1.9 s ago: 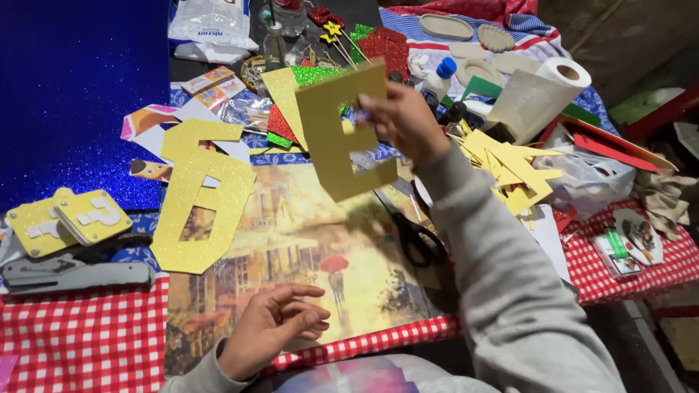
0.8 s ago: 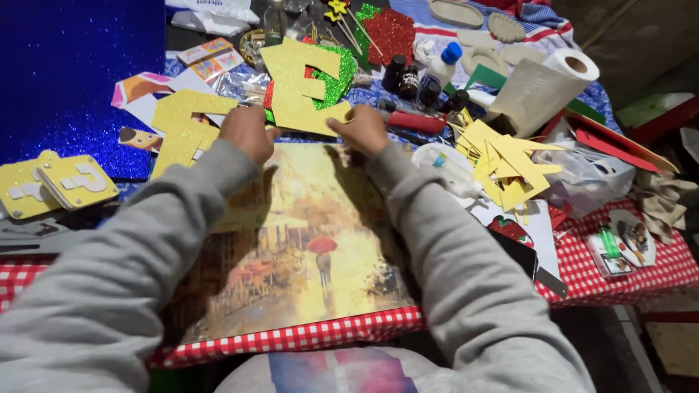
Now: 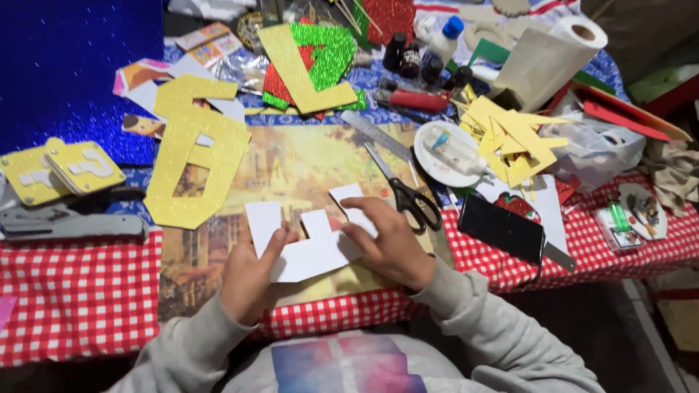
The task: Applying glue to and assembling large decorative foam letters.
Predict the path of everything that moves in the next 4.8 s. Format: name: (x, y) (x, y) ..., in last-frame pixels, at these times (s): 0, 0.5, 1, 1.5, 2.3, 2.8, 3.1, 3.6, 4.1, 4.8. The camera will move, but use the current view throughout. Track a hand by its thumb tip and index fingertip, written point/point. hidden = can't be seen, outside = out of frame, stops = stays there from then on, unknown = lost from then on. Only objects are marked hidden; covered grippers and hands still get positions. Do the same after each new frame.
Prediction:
yellow glitter foam letter E: (310, 242) (304, 241) (310, 242) (305, 245) (311, 230) (307, 277) (312, 75) (298, 76) stops
left hand: (278, 237)/(286, 231) (305, 264)/(265, 216) (301, 262)/(261, 217) (299, 262)/(264, 218) (325, 275)/(301, 214) (295, 307)/(317, 283) (283, 82)/(272, 67) (211, 119)/(178, 98) (211, 191)/(157, 145) (173, 174)/(149, 151)
right hand: (348, 225)/(349, 205) (304, 277)/(305, 217) (323, 229)/(341, 181) (286, 268)/(295, 208) (346, 219)/(370, 188) (393, 215)/(386, 195) (449, 175)/(428, 176) (427, 202)/(423, 201) (408, 212)/(406, 207) (314, 156)/(318, 158)

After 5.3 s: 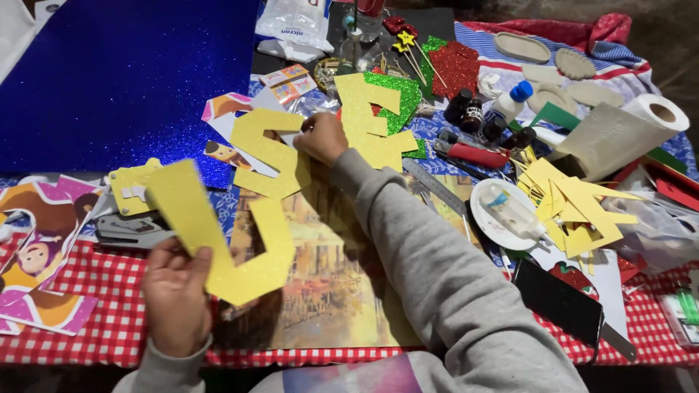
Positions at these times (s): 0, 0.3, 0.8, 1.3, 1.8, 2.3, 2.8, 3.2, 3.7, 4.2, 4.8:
yellow glitter foam letter U: (227, 240) (257, 242) (205, 265) (250, 285) (344, 272) (397, 300) (404, 305) (393, 293) (396, 289) (382, 297) (382, 297)
cartoon-printed paper letter U: (273, 114) (274, 91) (444, 221) (364, 271) (375, 278) (375, 278) (338, 212) (328, 197) (326, 214) stops
clear glue bottle with blue label: (511, 213) (511, 213) (511, 213) (511, 213) (511, 213) (511, 213) (511, 213) (492, 196) (506, 200) (402, 255) (386, 253)
left hand: (206, 250)/(190, 236) (238, 255)/(230, 238) (195, 277)/(179, 259) (233, 294)/(217, 273) (323, 278)/(308, 250) (369, 341)/(376, 313) (324, 231)/(328, 202) (318, 263)/(334, 233) (346, 344)/(354, 315) outside/(372, 387) outside/(370, 381)
right hand: (295, 139)/(305, 129) (311, 87)/(313, 82) (482, 211)/(486, 205) (339, 336)/(343, 314) (419, 351)/(395, 303) (451, 267)/(424, 249) (430, 273)/(425, 263) (485, 222)/(492, 201) (506, 221)/(517, 194) (388, 289)/(389, 242) (372, 283)/(371, 246)

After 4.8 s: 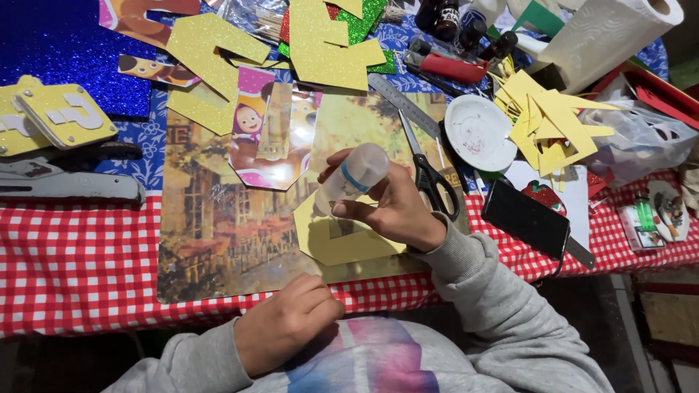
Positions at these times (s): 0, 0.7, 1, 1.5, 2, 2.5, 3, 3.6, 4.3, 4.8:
clear glue bottle with blue label: (352, 179) (349, 188) (348, 198) (347, 199) (348, 191) (338, 192) (325, 193) (316, 196) (318, 179) (331, 168)
left hand: (330, 332)/(333, 313) (369, 325)/(350, 283) (365, 327)/(344, 277) (365, 329)/(345, 275) (365, 330)/(345, 275) (363, 328)/(341, 286) (362, 330)/(340, 294) (363, 328)/(340, 294) (361, 330)/(340, 289) (363, 331)/(347, 281)
right hand: (333, 212)/(332, 169) (333, 220)/(331, 184) (327, 236)/(333, 207) (329, 236)/(339, 210) (330, 226)/(338, 204) (323, 225)/(333, 202) (311, 229)/(326, 202) (297, 234)/(310, 204) (294, 209)/(299, 165) (307, 195)/(323, 172)

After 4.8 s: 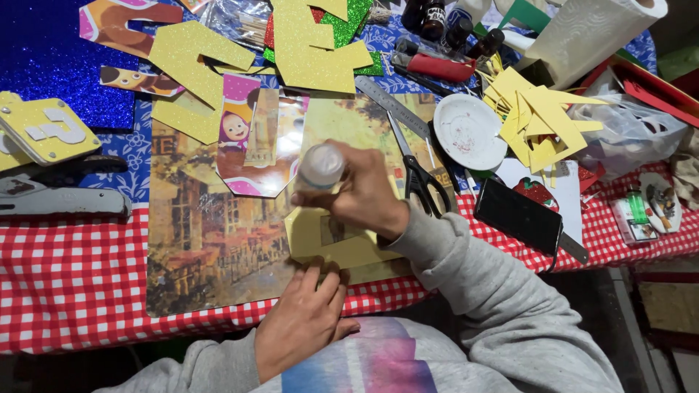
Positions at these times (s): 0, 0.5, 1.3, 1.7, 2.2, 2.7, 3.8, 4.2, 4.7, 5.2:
yellow glitter foam letter U: (336, 231) (339, 230) (353, 226) (341, 227) (332, 226) stops
clear glue bottle with blue label: (320, 170) (329, 158) (419, 147) (359, 150) (348, 151) (362, 147) (388, 143) (414, 147) (416, 160) (407, 161)
left hand: (356, 332)/(339, 283) (356, 334)/(339, 279) (358, 327)/(343, 270) (353, 322)/(336, 271) (335, 242)/(314, 235) (338, 251)/(317, 221) (338, 255)/(324, 203) stops
right hand: (294, 198)/(309, 175) (299, 187)/(316, 162) (388, 163)/(405, 149) (332, 176)/(345, 154) (319, 178)/(334, 152) (332, 170)/(346, 149) (357, 167)/(370, 144) (386, 163)/(398, 143) (387, 177)/(401, 163) (375, 182)/(388, 164)

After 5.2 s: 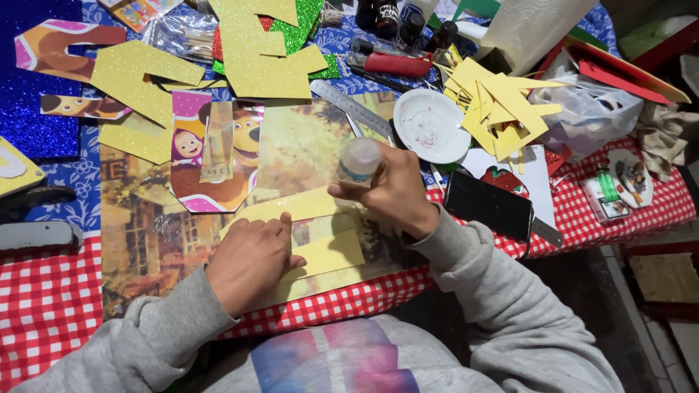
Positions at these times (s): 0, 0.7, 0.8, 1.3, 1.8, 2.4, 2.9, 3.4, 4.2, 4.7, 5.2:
clear glue bottle with blue label: (358, 165) (299, 165) (298, 164) (284, 167) (255, 178) (271, 163) (289, 171) (283, 175) (334, 154) (354, 140) (387, 125)
left hand: (304, 263)/(288, 212) (304, 291)/(286, 257) (290, 284)/(276, 249) (295, 268)/(275, 239) (294, 265)/(281, 269) (281, 277)/(279, 283) (281, 270)/(279, 276) (281, 273)/(277, 281) (298, 266)/(271, 223) stops
right hand: (328, 189)/(340, 170) (274, 192)/(286, 170) (273, 195)/(284, 171) (260, 197)/(270, 173) (231, 209)/(248, 181) (242, 192)/(254, 169) (263, 200)/(277, 179) (254, 205)/(271, 176) (304, 179)/(320, 164) (325, 160)/(341, 145) (369, 134)/(373, 126)

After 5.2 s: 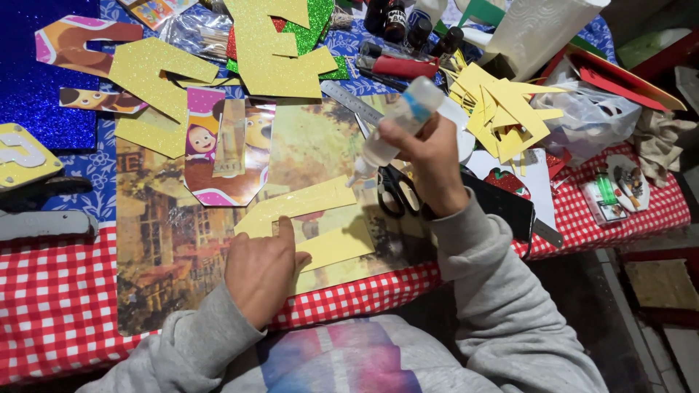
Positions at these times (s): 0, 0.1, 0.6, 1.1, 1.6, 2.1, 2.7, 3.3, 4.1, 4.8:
clear glue bottle with blue label: (401, 122) (411, 124) (326, 213) (279, 219) (262, 229) (269, 244) (274, 223) (273, 231) (291, 223) (306, 222)
left hand: (309, 262)/(285, 217) (309, 261)/(285, 224) (277, 307)/(267, 289) (269, 306)/(266, 271) (277, 302)/(264, 277) (278, 305)/(266, 265) (275, 304)/(258, 302) (275, 305)/(259, 300) (270, 312)/(268, 272) (271, 309)/(267, 273)
right hand: (383, 130)/(387, 123) (401, 125)/(400, 117) (306, 246)/(306, 207) (254, 256)/(267, 227) (238, 260)/(252, 230) (244, 278)/(263, 250) (249, 255)/(267, 229) (249, 267)/(263, 238) (265, 254)/(278, 229) (278, 257)/(293, 228)

